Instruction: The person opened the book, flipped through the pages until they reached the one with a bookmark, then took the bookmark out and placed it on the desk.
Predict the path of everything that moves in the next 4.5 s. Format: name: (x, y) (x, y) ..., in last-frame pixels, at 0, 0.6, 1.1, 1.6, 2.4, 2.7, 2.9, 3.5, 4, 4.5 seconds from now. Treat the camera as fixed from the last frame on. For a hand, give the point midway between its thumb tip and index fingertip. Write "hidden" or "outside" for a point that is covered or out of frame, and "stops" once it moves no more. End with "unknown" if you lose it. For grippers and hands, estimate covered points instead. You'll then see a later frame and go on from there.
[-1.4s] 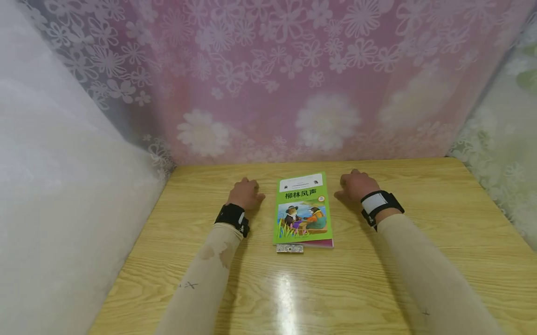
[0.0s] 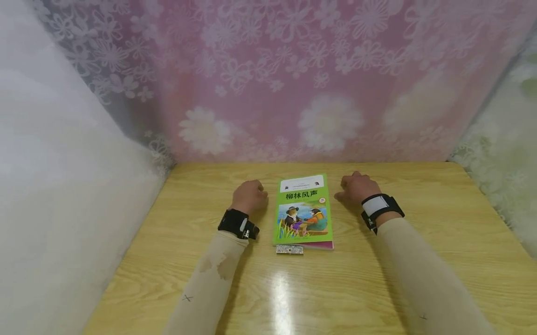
green illustrated paperback book: (303, 211) (305, 211) (308, 211) (297, 210) (283, 213) stops
left hand: (269, 194) (336, 229) (307, 203) (269, 207) (288, 216) (286, 219) (284, 219) stops
right hand: (343, 191) (344, 192) (344, 192) (344, 192) (331, 193) (328, 196) (335, 199) (337, 207) stops

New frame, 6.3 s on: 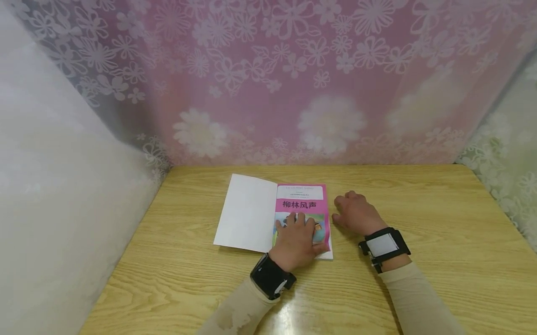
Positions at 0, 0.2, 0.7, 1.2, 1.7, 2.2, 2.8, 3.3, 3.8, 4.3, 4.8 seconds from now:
left hand: (322, 237) (320, 232) (285, 198) (260, 203) (268, 227) (282, 212) stops

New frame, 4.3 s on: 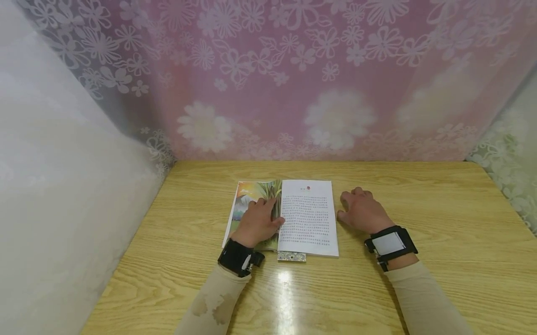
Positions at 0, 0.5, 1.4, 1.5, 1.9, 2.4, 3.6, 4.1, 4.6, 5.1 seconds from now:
left hand: (283, 209) (283, 209) (322, 233) (324, 239) (329, 240) (328, 239) (290, 202) (278, 221) (280, 223) (283, 216)

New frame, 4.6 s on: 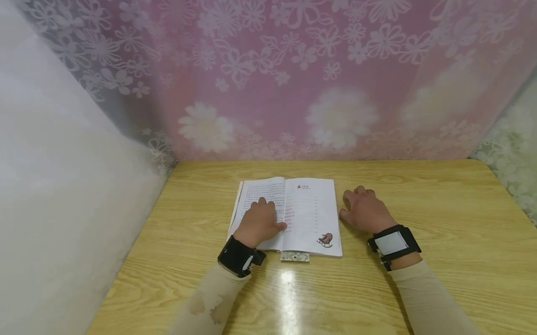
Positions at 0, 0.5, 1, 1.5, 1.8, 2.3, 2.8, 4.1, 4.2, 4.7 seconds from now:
left hand: (283, 223) (285, 216) (285, 216) (285, 216) (288, 218) (295, 216) (293, 216) (324, 214) (330, 220) (332, 232)

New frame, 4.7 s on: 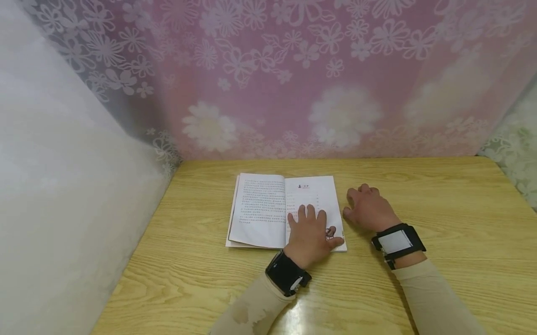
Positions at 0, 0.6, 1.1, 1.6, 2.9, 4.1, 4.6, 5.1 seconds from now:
left hand: (335, 230) (298, 194) (282, 214) (284, 226) (284, 217) (336, 232) (321, 225) (330, 219)

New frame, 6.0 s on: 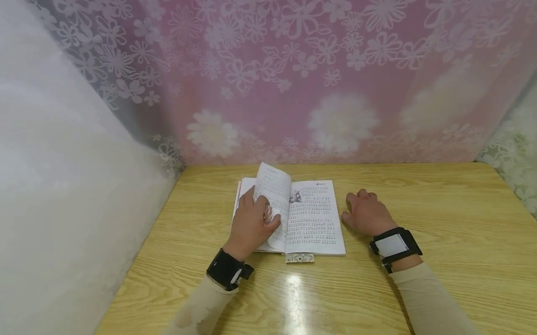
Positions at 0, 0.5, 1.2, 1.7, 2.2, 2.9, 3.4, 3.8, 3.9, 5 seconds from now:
left hand: (276, 215) (271, 217) (289, 215) (289, 215) (289, 215) (287, 215) (292, 217) (331, 231) (335, 232) (313, 209)

